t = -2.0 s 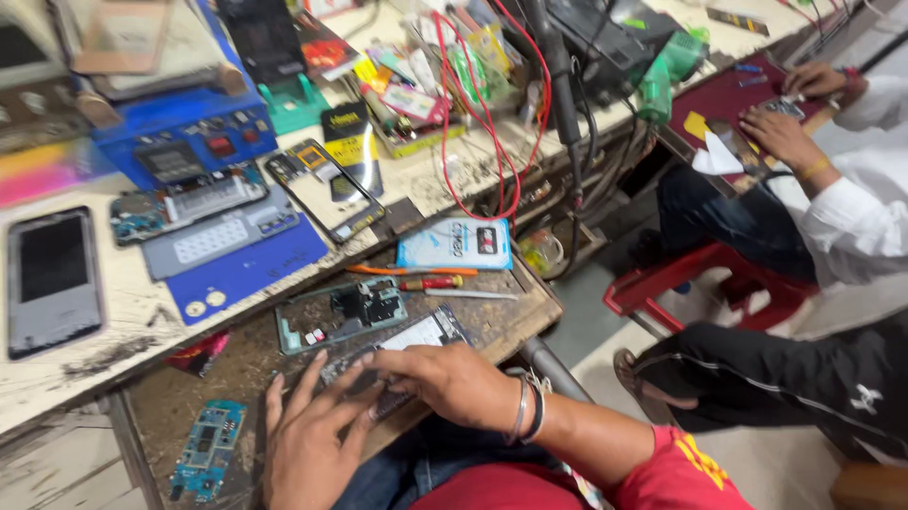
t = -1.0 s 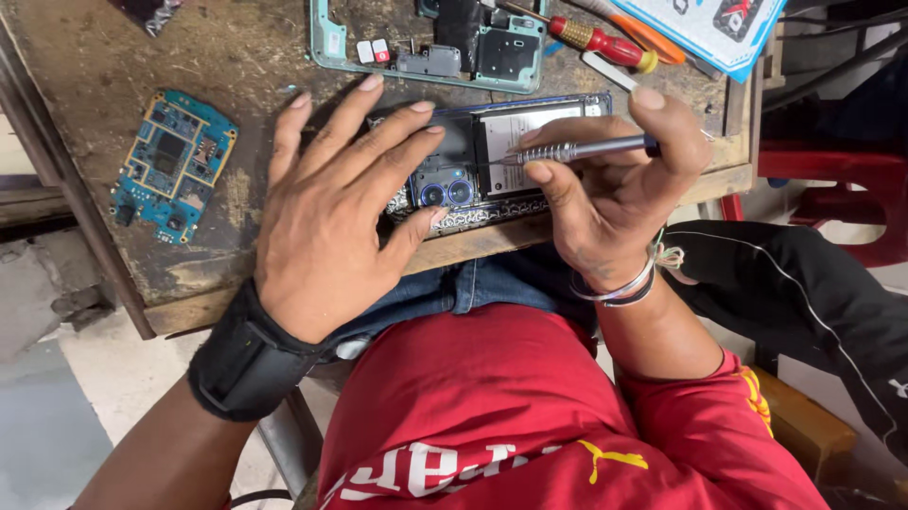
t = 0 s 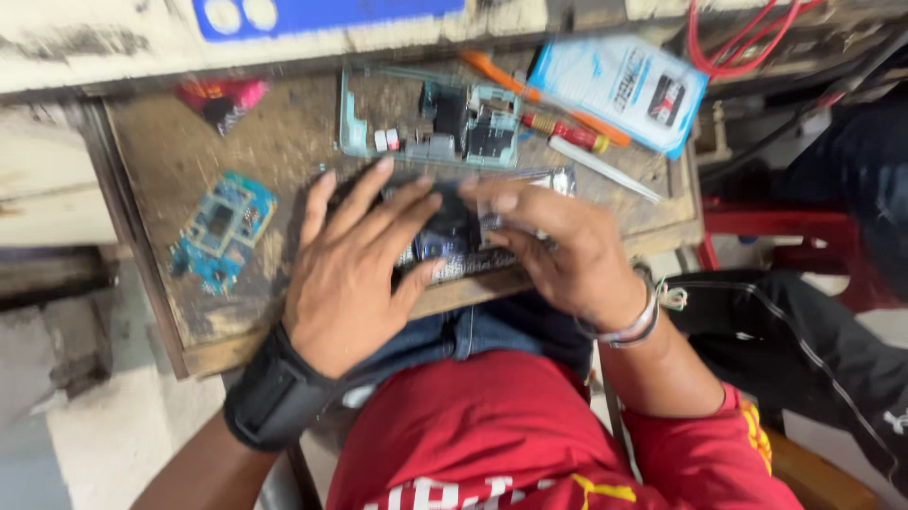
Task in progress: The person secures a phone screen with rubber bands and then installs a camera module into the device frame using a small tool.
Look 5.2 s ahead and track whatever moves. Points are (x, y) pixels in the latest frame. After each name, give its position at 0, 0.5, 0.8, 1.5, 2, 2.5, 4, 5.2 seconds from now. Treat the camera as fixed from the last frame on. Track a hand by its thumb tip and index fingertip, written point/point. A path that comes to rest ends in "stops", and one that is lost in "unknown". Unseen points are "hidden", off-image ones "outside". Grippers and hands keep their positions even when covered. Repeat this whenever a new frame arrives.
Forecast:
silver precision screwdriver: (492, 222) (494, 225) (501, 212) (491, 206) (551, 225) (534, 254) hidden hidden
left hand: (435, 266)/(432, 199) (439, 272)/(433, 204) (435, 272)/(429, 204) (435, 271)/(425, 202) (447, 294)/(432, 209) (451, 290)/(435, 205) (460, 279)/(444, 199) (480, 281)/(466, 203)
right hand: (491, 234)/(501, 198) (488, 232)/(502, 189) (483, 237)/(490, 190) (480, 224)/(487, 171) (519, 236)/(587, 171) (514, 267)/(583, 226) (491, 288)/(486, 269) (495, 288)/(493, 253)

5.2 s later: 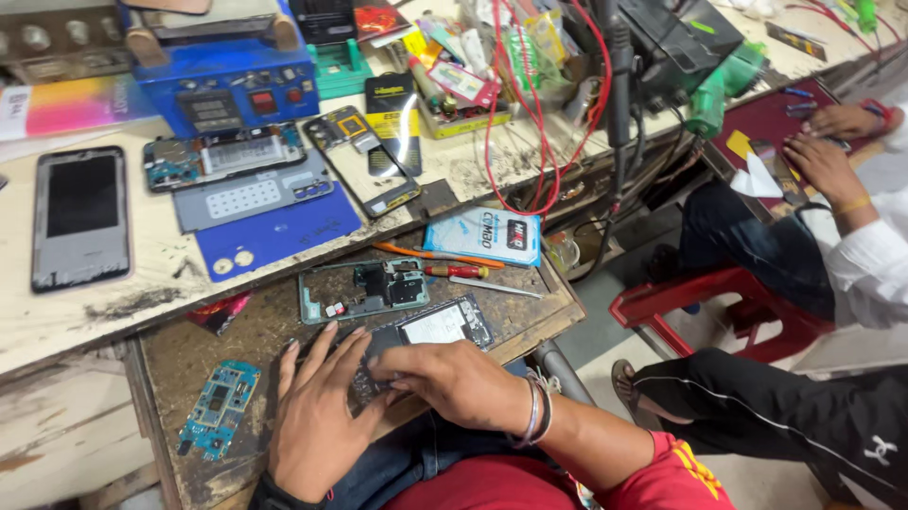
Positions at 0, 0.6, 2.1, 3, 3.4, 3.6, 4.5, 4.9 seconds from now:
silver precision screwdriver: hidden (399, 368) (362, 356) (365, 346) (364, 351) (379, 355) (354, 380) (364, 366)
left hand: (389, 393)/(361, 336) (364, 412)/(337, 351) (366, 415)/(334, 351) stops
right hand: (393, 390)/(379, 362) (394, 382)/(395, 351) (361, 365)/(354, 329) (351, 372)/(348, 338) (359, 364)/(352, 330) (364, 368)/(374, 324) (364, 391)/(353, 369) (354, 386)/(345, 359)

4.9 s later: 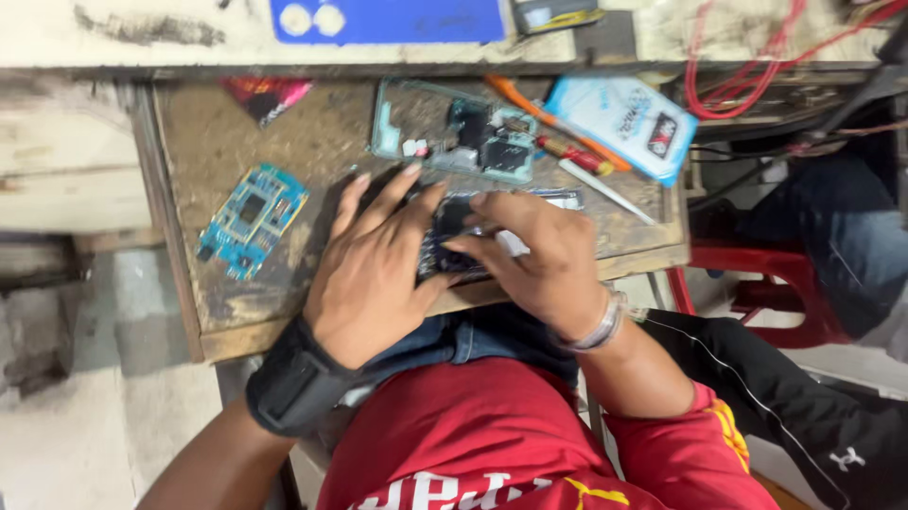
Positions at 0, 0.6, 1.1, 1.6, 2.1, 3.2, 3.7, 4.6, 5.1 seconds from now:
silver precision screwdriver: (482, 228) (479, 230) (475, 232) (480, 241) (532, 175) (517, 179) (495, 191) (460, 186) (448, 196)
left hand: (449, 279)/(437, 187) (463, 282)/(444, 189) (456, 278)/(441, 186) (452, 282)/(436, 185) (448, 290)/(442, 194) (450, 276)/(447, 202) (451, 277)/(446, 203) (450, 278)/(440, 243) (447, 278)/(449, 231)
right hand: (457, 245)/(468, 212) (459, 257)/(461, 212) (457, 257)/(466, 223) (457, 247)/(467, 217) (493, 193)/(567, 145) (479, 193)/(548, 150) (472, 198)/(484, 172) (448, 204)/(453, 162) (437, 200)/(440, 158)

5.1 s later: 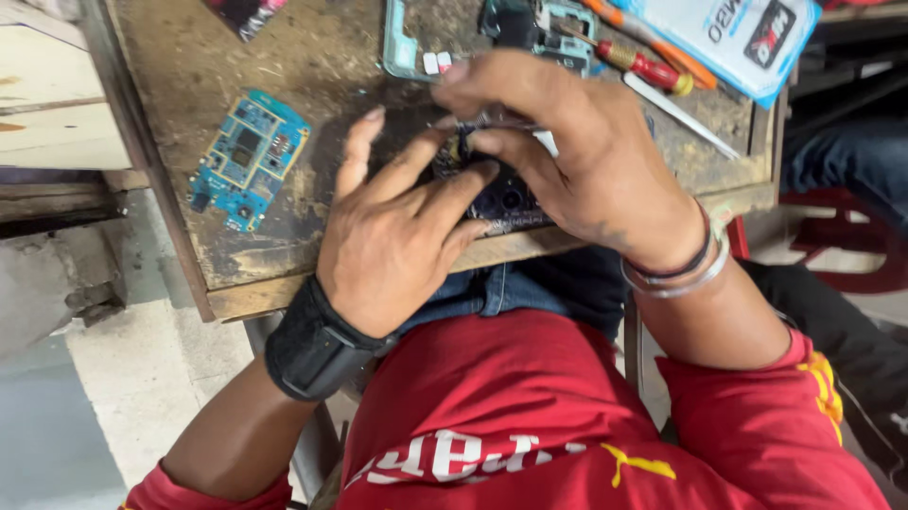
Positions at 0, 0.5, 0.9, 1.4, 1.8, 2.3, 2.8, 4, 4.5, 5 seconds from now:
silver precision screwdriver: (490, 119) (498, 111) (587, 98) (594, 105) (574, 113) (523, 101) hidden outside (732, 137) (658, 109)
left hand: (486, 221)/(490, 165) (490, 222)/(495, 164) (490, 222)/(493, 163) (489, 221)/(491, 164) (490, 221)/(490, 165) (483, 219)/(478, 169) (466, 221)/(465, 169) (436, 214)/(435, 170) (487, 222)/(489, 171) (495, 213)/(500, 153)
right hand: (476, 125)/(480, 66) (478, 124)/(484, 56) (529, 116)/(625, 38) (535, 125)/(638, 60) (534, 122)/(605, 63) (495, 131)/(511, 66) (533, 130)/(511, 50) (861, 62)/outside (704, 151)/(860, 63) (601, 124)/(739, 62)

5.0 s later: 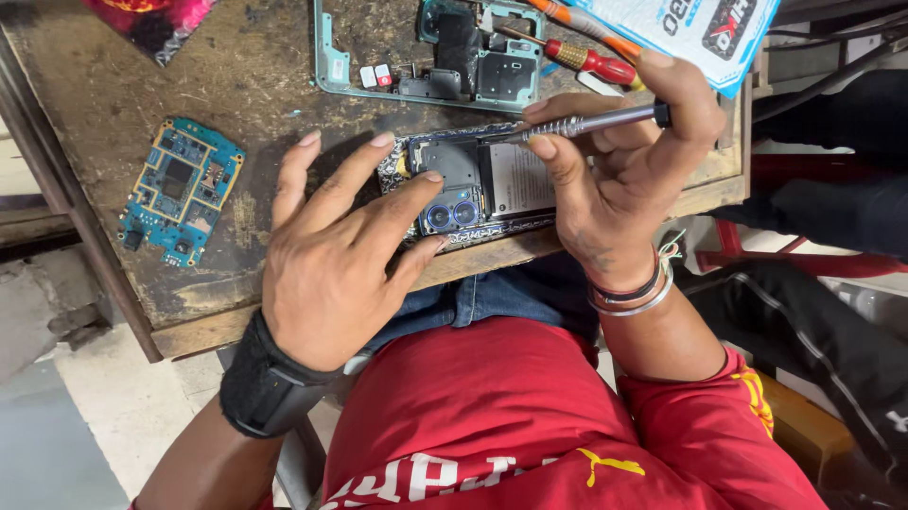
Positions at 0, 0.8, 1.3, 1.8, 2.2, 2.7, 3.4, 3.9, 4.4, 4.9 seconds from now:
silver precision screwdriver: (585, 125) (563, 131) (508, 136) (509, 136) (513, 130) (514, 134) (550, 162) (546, 194) (483, 204) (483, 203)
right hand: (535, 140)/(653, 76) (520, 140)/(612, 88) (500, 147)/(515, 95) (484, 148)/(509, 82) (493, 143)/(533, 82) (490, 144)/(512, 94) (505, 165)/(596, 106) (504, 212)/(597, 163) (473, 213)/(488, 189) (472, 211)/(489, 196)

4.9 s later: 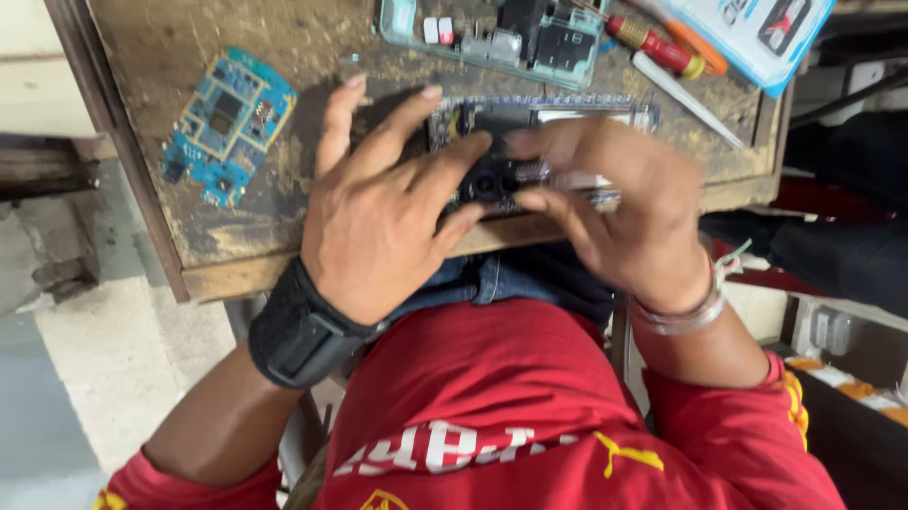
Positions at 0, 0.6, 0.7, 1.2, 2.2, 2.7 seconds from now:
silver precision screwdriver: (539, 171) (560, 159) (531, 184) (526, 184) (518, 182) (635, 192)
right hand: (525, 179)/(548, 164) (524, 176)/(567, 137) (513, 191)/(543, 156) (523, 178)/(526, 175) (503, 185)/(530, 154) (583, 198)/(722, 156)

